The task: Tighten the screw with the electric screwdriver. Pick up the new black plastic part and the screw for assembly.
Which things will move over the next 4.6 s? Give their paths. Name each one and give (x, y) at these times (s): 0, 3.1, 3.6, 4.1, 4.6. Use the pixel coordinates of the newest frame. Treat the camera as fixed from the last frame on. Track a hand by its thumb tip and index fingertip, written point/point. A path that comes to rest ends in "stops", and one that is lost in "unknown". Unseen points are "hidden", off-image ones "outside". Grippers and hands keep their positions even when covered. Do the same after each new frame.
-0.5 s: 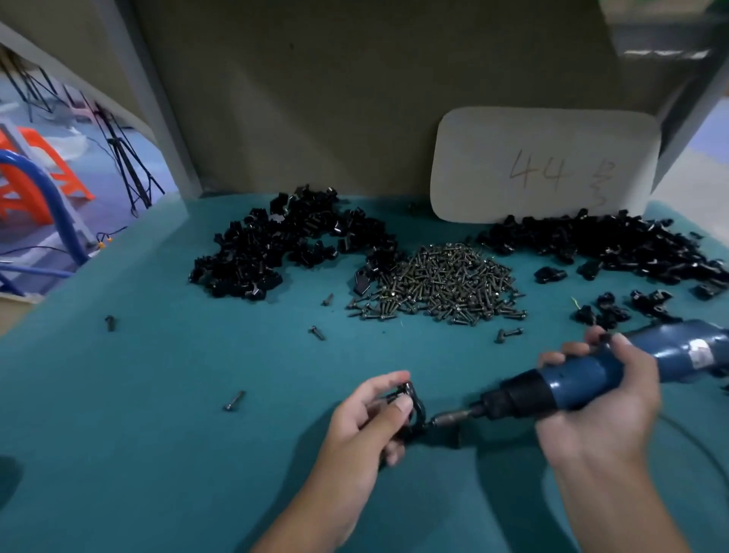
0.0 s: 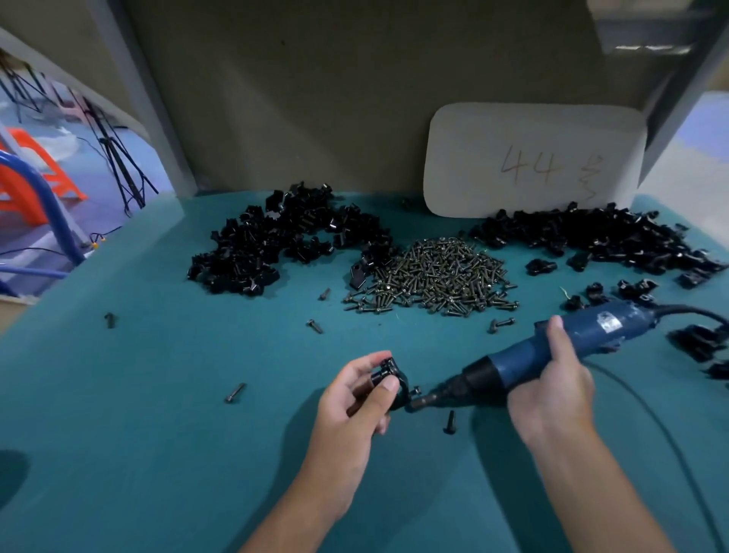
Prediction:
blue electric screwdriver: (538, 356) (502, 351) stops
black plastic clamp body: (359, 275) (359, 275) (359, 275) (344, 270) (354, 250)
right hand: (551, 312)/(545, 323) (530, 241)/(549, 225) (452, 217)/(449, 205) (350, 269)/(351, 261) (348, 272)/(363, 272)

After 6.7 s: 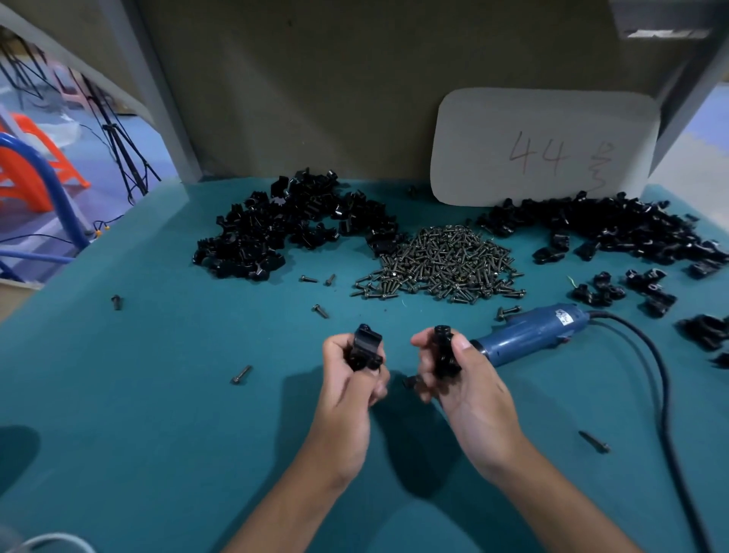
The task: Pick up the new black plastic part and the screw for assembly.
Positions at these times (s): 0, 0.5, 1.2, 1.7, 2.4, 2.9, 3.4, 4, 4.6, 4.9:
black plastic clamp body: (364, 348) (382, 354) (375, 364) (373, 367) (376, 368) (374, 368) (372, 367) stops
small black plastic clamp piece: (444, 350) (434, 352) (410, 346) (409, 349) (408, 347) (408, 348) (408, 349) (404, 345) stops
left hand: (377, 368)/(378, 355) (402, 360)/(393, 328) (398, 358)/(399, 336) (400, 363)/(400, 336) (402, 356)/(404, 324) (400, 361)/(400, 339) (402, 362)/(395, 333) (400, 367)/(388, 329) (419, 376)/(389, 324) (416, 375)/(388, 324)
right hand: (442, 326)/(409, 343) (434, 332)/(402, 341) (411, 360)/(406, 336) (406, 366)/(408, 346) (411, 367)/(417, 347) (408, 367)/(414, 347) (407, 368)/(411, 348) (407, 366)/(408, 342) (409, 367)/(407, 341) (443, 281)/(447, 284)

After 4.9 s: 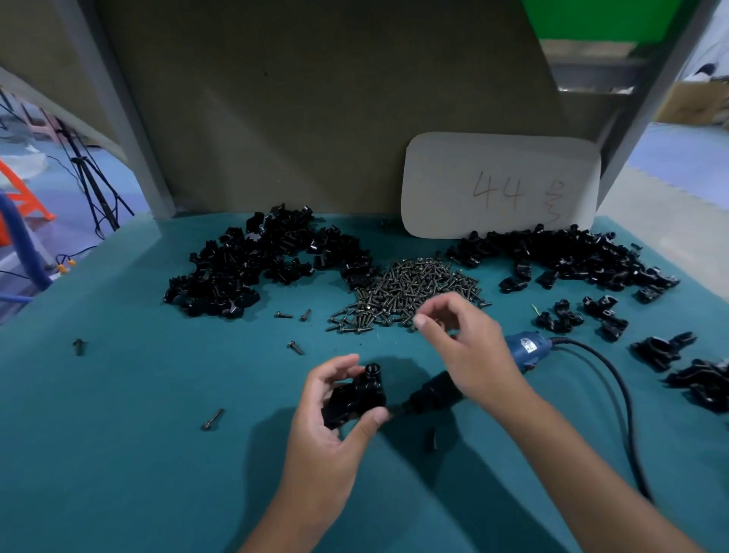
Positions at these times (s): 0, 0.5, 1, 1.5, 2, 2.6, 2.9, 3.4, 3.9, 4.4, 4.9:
black plastic clamp body: (345, 401) (340, 398) (336, 396) (335, 397) (342, 399) (347, 403) (352, 406) (353, 407) (357, 412) (358, 416) (367, 424)
small black plastic clamp piece: (372, 382) (367, 377) (362, 377) (360, 376) (367, 378) (375, 382) (377, 381) (381, 384) (386, 387) (386, 392) (395, 405)
metal screw: hidden hidden hidden hidden (399, 372) (392, 386) (395, 387) (395, 388) (396, 388) (398, 391) hidden
left hand: (389, 412)/(362, 362) (383, 416)/(356, 362) (382, 413)/(354, 361) (372, 405)/(353, 363) (382, 410)/(356, 360) (391, 415)/(370, 365) (385, 406)/(379, 371) (382, 401)/(383, 378) (385, 405)/(389, 379) (387, 408)/(384, 380) (400, 415)/(397, 391)
right hand: (414, 316)/(417, 319) (401, 314)/(399, 306) (407, 304)/(407, 305) (434, 477)/(441, 473) (398, 375)/(394, 363) (394, 397)/(395, 386) (391, 395)/(392, 380) (396, 397)/(394, 380) (398, 395)/(398, 387) (398, 397)/(403, 403) (407, 381)/(420, 421)

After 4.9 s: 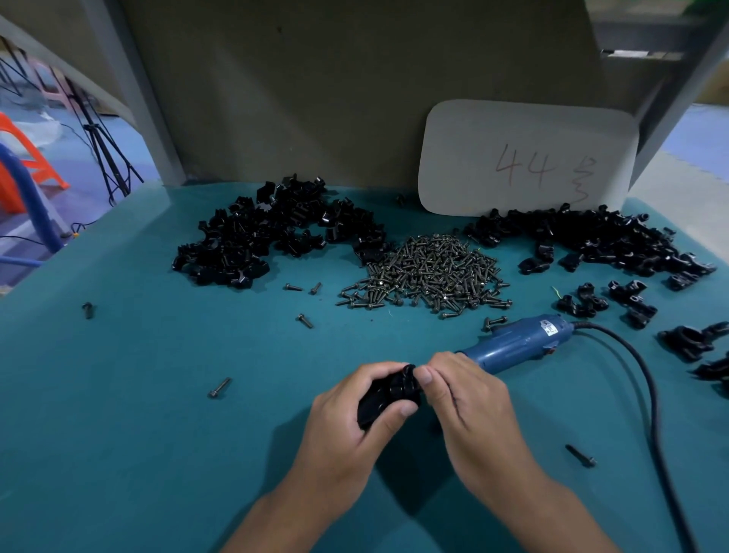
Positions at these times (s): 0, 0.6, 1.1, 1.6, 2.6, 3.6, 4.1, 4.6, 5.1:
black plastic clamp body: (377, 400) (374, 396) (369, 391) (376, 398) (365, 386) (364, 384) stops
small black plastic clamp piece: (408, 382) (404, 377) (399, 370) (407, 379) (399, 368) (397, 367) (386, 355) (394, 362) (391, 361)
metal screw: hidden hidden hidden hidden hidden (477, 442) (447, 417) (413, 387) (411, 388)
left hand: (413, 392)/(410, 368) (404, 394)/(404, 371) (399, 391)/(395, 362) (408, 395)/(407, 371) (398, 386)/(389, 351) (401, 396)/(385, 354) (397, 392)/(378, 347) (406, 399)/(385, 346) (406, 402)/(387, 348)
right hand: (422, 358)/(433, 400) (417, 376)/(435, 407) (413, 381)/(415, 386) (419, 375)/(435, 404) (407, 379)/(401, 368) (456, 460)/(463, 443) (435, 390)/(436, 381) (421, 383)/(422, 373) (425, 384)/(414, 370)

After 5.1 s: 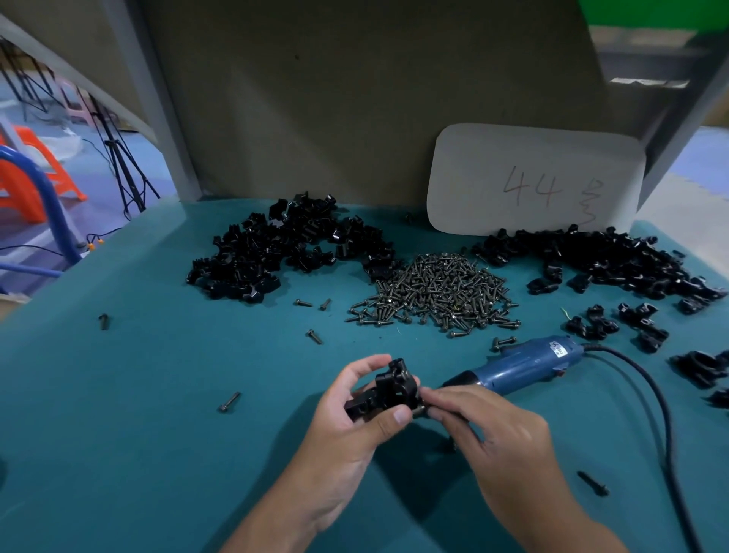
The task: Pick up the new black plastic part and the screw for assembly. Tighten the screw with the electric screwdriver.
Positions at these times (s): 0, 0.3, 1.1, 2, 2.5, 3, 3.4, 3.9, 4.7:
blue electric screwdriver: (506, 373) (506, 373) (506, 373) (506, 373) (494, 379) (557, 367) (581, 356) (596, 355) (594, 362)
black plastic clamp body: (370, 400) (374, 404) (383, 413) (388, 416) (339, 382) (340, 381) (366, 396) (377, 407) (378, 407)
small black plastic clamp piece: (401, 380) (407, 386) (418, 395) (421, 398) (364, 360) (363, 358) (393, 373) (408, 388) (408, 387)
metal screw: hidden hidden (432, 398) (432, 401) (375, 359) (372, 356) (404, 374) (418, 389) (420, 389)
metal screw: (420, 408) (427, 408) hidden hidden hidden (383, 373) (412, 394) (424, 411) (424, 410)
left hand: (416, 422)/(396, 366) (420, 422)/(400, 365) (432, 432)/(410, 370) (433, 444)/(415, 379) (383, 382)/(348, 344) (381, 391)/(354, 348) (403, 408)/(384, 363) (420, 423)/(402, 373) (414, 419)/(406, 375)
right hand: (435, 404)/(424, 390) (433, 403)/(425, 405) (444, 422)/(455, 456) (447, 408)/(439, 442) (506, 342)/(536, 394) (545, 316)/(554, 309) (587, 306)/(603, 304) (595, 308)/(608, 311) (603, 318)/(610, 322)

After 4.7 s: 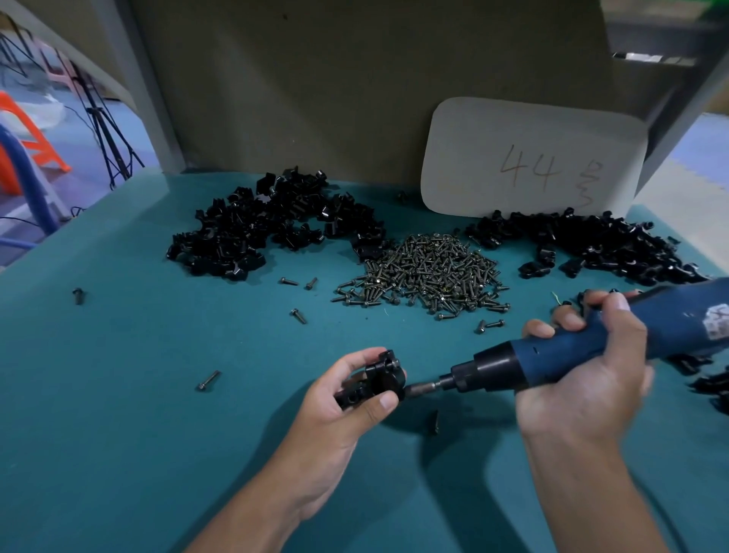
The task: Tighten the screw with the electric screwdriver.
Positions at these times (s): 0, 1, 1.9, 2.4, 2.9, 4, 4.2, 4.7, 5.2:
blue electric screwdriver: (581, 348) (600, 345) (600, 351) (594, 352) hidden (579, 351) (577, 352) stops
black plastic clamp body: (359, 389) (381, 420) (380, 403) (374, 401) hidden (379, 406) stops
small black plastic clamp piece: (391, 369) (409, 404) (409, 393) (402, 390) hidden (395, 391) (394, 392) stops
metal screw: (402, 372) (416, 387) (421, 386) (414, 392) hidden (405, 392) (403, 392) hidden hidden
metal screw: (406, 392) (432, 423) hidden hidden hidden hidden hidden hidden hidden
left hand: (395, 402)/(389, 357) (391, 392)/(409, 420) (403, 393)/(412, 389) (395, 388)/(395, 398) unknown
right hand: (593, 302)/(601, 307) (651, 293)/(653, 291) (615, 300)/(614, 304) (614, 299)/(612, 303) unknown

